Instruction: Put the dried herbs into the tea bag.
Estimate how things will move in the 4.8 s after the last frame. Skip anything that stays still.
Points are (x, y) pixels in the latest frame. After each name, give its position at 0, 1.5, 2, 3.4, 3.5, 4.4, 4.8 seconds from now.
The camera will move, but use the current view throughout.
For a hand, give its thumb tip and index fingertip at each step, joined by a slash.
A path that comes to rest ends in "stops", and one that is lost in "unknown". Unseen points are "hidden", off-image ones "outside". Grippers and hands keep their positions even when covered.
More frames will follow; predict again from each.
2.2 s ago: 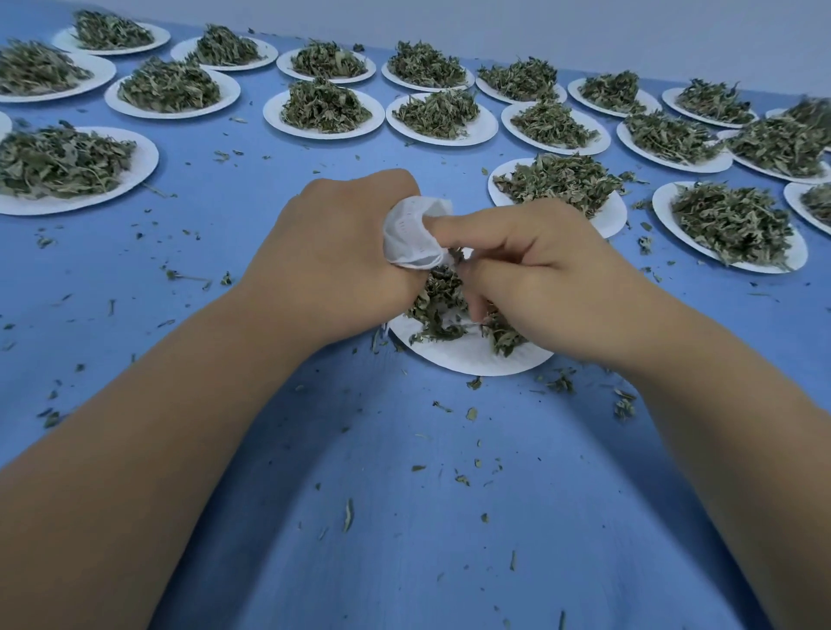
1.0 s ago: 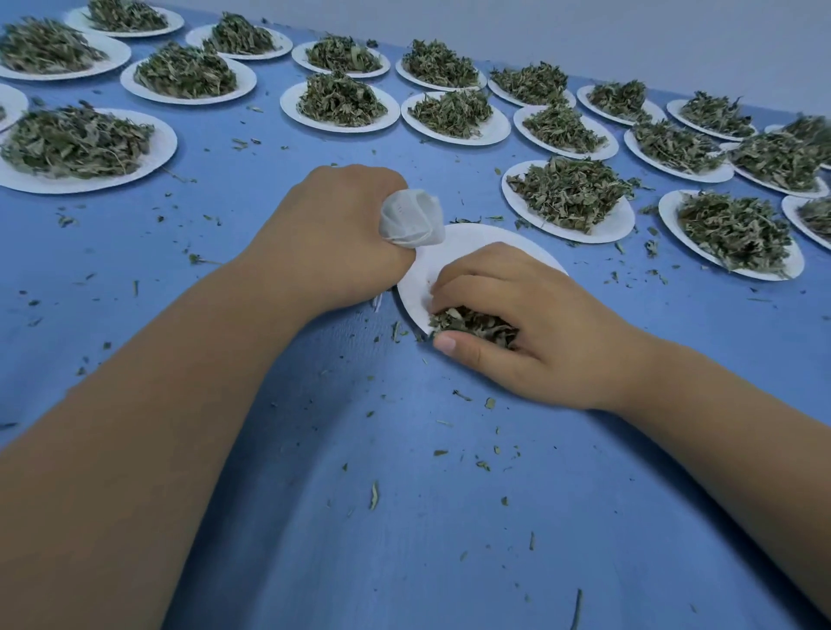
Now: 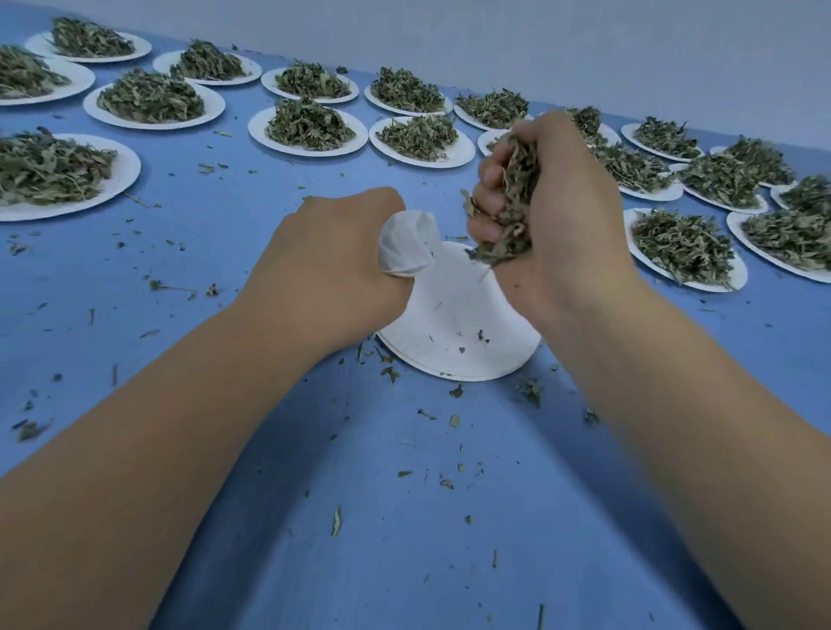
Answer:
white drawstring tea bag: (408, 243) (420, 283) (425, 288) (461, 248) (471, 254) (444, 247) (467, 250)
heap of dried herbs: (510, 201) (452, 263) (451, 268) (472, 269) (478, 273) (449, 268) (481, 330)
left hand: (398, 254)/(384, 248) (414, 292)/(396, 279) (423, 298)/(451, 207) (458, 241)/(456, 210) (463, 246)/(460, 200) (437, 232)/(427, 211) (469, 259)/(450, 235)
right hand: (503, 148)/(504, 168) (429, 275)/(437, 268) (438, 292)/(464, 259) (462, 246)/(472, 229) (479, 254)/(479, 237) (446, 259)/(457, 253) (461, 254)/(471, 222)

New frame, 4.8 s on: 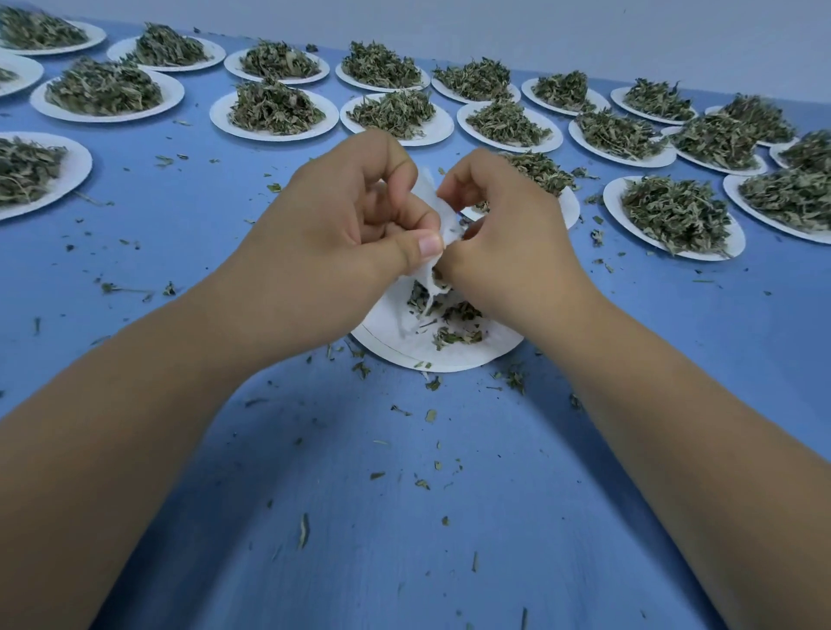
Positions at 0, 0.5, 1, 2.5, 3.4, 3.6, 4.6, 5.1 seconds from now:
white drawstring tea bag: (435, 231) (430, 227) (434, 235) (360, 207) (374, 221) (376, 225) (373, 213) (354, 185)
heap of dried herbs: (448, 316) (448, 316) (448, 316) (416, 332) (436, 345) (435, 318) (426, 180) (385, 157)
left hand: (434, 240)/(407, 215) (420, 223)/(398, 191) (425, 227)/(400, 203) (350, 233)/(341, 208) (381, 246)/(341, 229) (387, 252)/(347, 232) (353, 234)/(337, 211) (375, 208)/(346, 206)
right hand: (433, 236)/(441, 200) (424, 227)/(431, 196) (447, 226)/(444, 208) (385, 337)/(382, 300) (402, 319)/(452, 345) (403, 286)/(469, 321) (454, 99)/(446, 112) (457, 119)/(412, 94)

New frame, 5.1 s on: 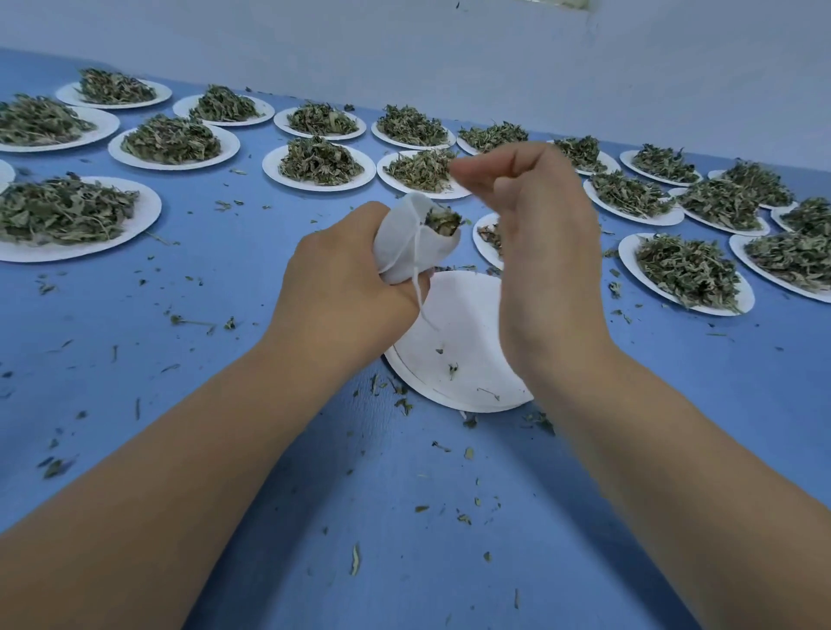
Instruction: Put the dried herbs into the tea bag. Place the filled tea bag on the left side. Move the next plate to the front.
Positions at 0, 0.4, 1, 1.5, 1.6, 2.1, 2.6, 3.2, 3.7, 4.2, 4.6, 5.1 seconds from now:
white drawstring tea bag: (409, 242) (404, 234) (400, 242) (350, 223) (330, 230) outside outside outside outside outside hidden hidden
white paper plate: (70, 218) (70, 218) (70, 218) (70, 218) (70, 218) (70, 218) (70, 218) (70, 218) (75, 219) (313, 272) (467, 332) (466, 335)
heap of dried herbs: (66, 210) (66, 210) (66, 210) (66, 210) (66, 210) (66, 210) (66, 210) (66, 210) (86, 211) (317, 264) (463, 322) (464, 325)
left hand: (422, 259)/(397, 257) (426, 257)/(403, 257) (428, 257)/(418, 257) (386, 183)/(375, 169) (358, 161)/(346, 163) outside outside outside outside (180, 227)/(198, 203) (361, 295)/(371, 263) (541, 276)/(556, 245)
right hand: (506, 194)/(472, 175) (484, 210)/(434, 202) (436, 205)/(431, 271) (375, 291)/(379, 196) (314, 322)/(338, 199) outside outside outside (74, 135)/(129, 156) (343, 171)/(353, 207) (541, 243)/(529, 269) (632, 247)/(620, 253)

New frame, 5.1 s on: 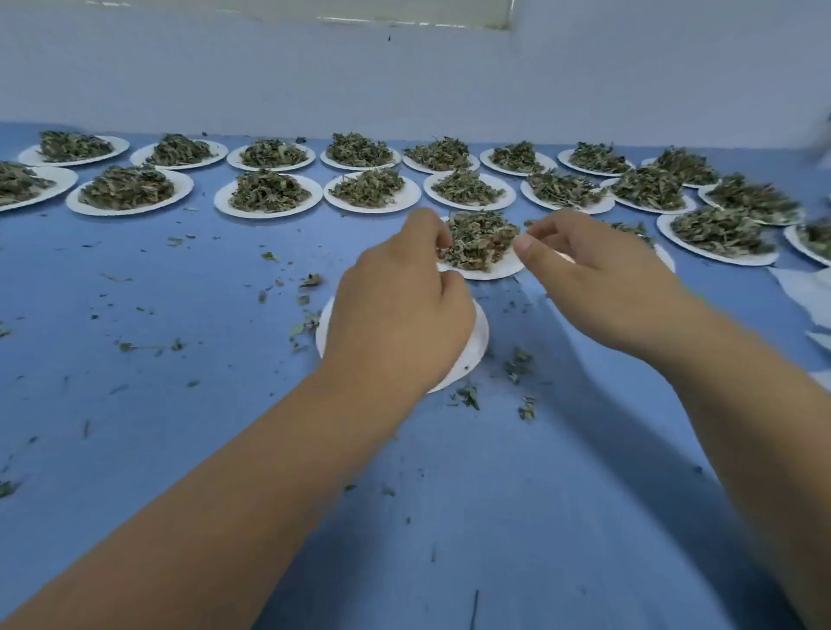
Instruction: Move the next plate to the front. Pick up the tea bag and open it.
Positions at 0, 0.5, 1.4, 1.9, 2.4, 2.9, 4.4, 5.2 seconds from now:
white drawstring tea bag: hidden outside (559, 198) (342, 195) (184, 183) (223, 220) (209, 231) (242, 221)
left hand: (439, 266)/(451, 238) (702, 369)/(697, 384) (525, 237)/(496, 220) (316, 203)/(304, 179) (231, 168)/(209, 238) (234, 219)/(231, 134) (283, 246)/(273, 226) (277, 258)/(269, 205)
right hand: (520, 232)/(521, 240) (793, 366)/(808, 388) (569, 192)/(572, 159) (430, 201)/(422, 172) (217, 240)/(236, 195) (276, 228)/(284, 241) (300, 246)/(255, 240) (274, 253)/(283, 269)

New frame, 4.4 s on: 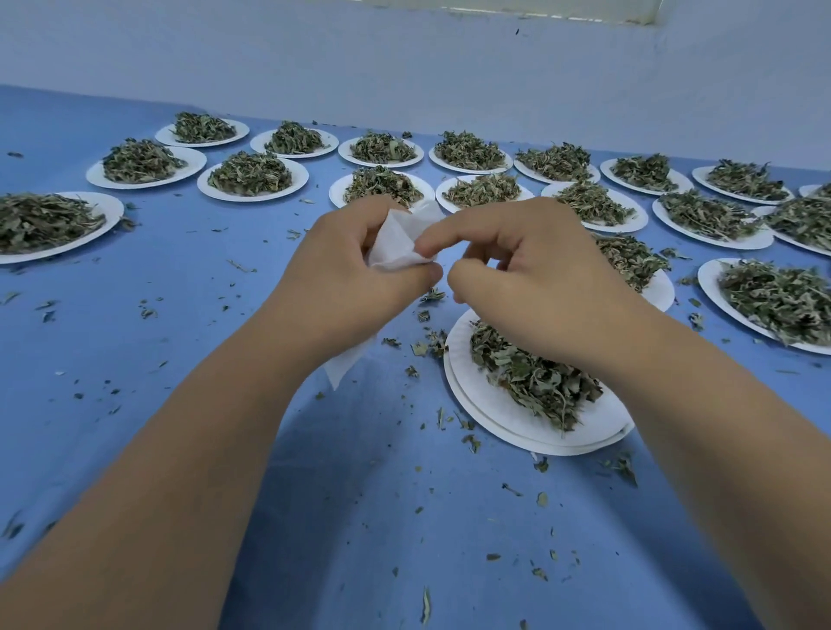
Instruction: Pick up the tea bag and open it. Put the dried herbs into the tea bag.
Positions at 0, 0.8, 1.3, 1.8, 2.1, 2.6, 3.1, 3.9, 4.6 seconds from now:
heap of dried herbs: (535, 373) (535, 373) (535, 373) (535, 373) (530, 356) (563, 317) (560, 318) (555, 323) (558, 331)
white drawstring tea bag: (393, 253) (432, 247) (451, 276) (443, 274) (445, 309) (476, 323) (516, 331) (535, 348) (546, 355)
left hand: (434, 265)/(425, 241) (422, 276)/(421, 217) (441, 303)/(456, 250) (424, 290)/(430, 264) (419, 323)/(442, 288) (444, 325)/(458, 297) (496, 344)/(492, 320) (515, 354)/(551, 262) (516, 345)/(589, 238)
right hand: (459, 270)/(414, 259) (443, 279)/(436, 292) (408, 341)/(428, 334) (516, 236)/(496, 243) (513, 392)/(492, 314) (543, 332)/(527, 288) (555, 336)/(552, 294) (553, 331)/(535, 305) (576, 343)/(554, 314)

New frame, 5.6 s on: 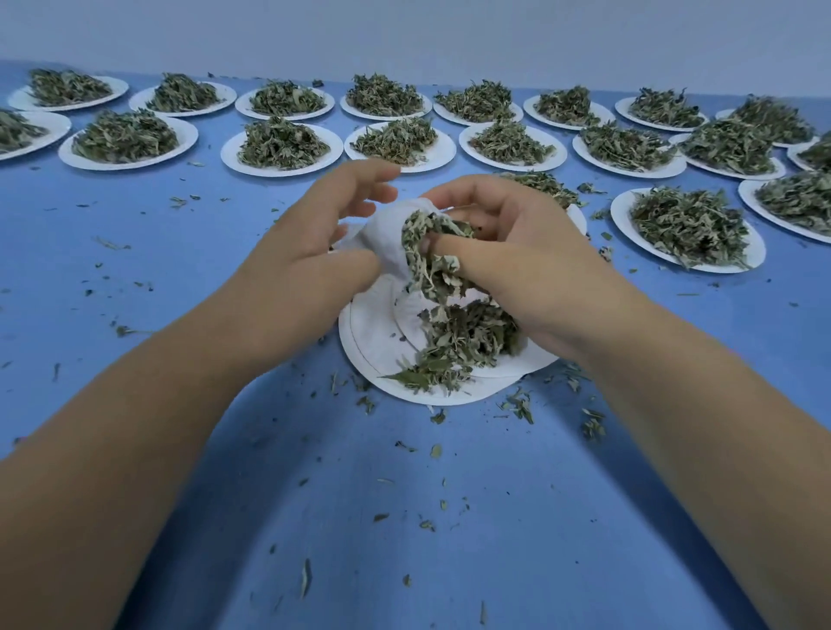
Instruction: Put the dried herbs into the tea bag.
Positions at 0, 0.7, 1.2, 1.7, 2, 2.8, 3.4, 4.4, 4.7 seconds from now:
white paper plate: (470, 325) (462, 335) (445, 342) stops
heap of dried herbs: (436, 253) (460, 249) (441, 263) (443, 274) (459, 271) (425, 243) (412, 247) (433, 272) (419, 266)
white drawstring tea bag: (393, 234) (415, 243) (416, 232) (428, 231) (441, 231) (408, 224) (407, 241) (436, 246) (424, 242)
left hand: (373, 269)/(407, 174) (396, 294)/(391, 210) (384, 237)/(401, 206) (411, 230)/(417, 244) (433, 235)/(438, 248) (384, 222)/(391, 234) (383, 213)/(391, 224) (398, 238)/(399, 248) (389, 229)/(389, 237)
right hand: (411, 248)/(416, 217) (443, 237)/(452, 203) (429, 256)/(435, 217) (436, 255)/(447, 242) (457, 242)/(461, 237) (441, 256)/(464, 216) (431, 251)/(406, 239) (414, 248)/(446, 214) (429, 254)/(438, 209)

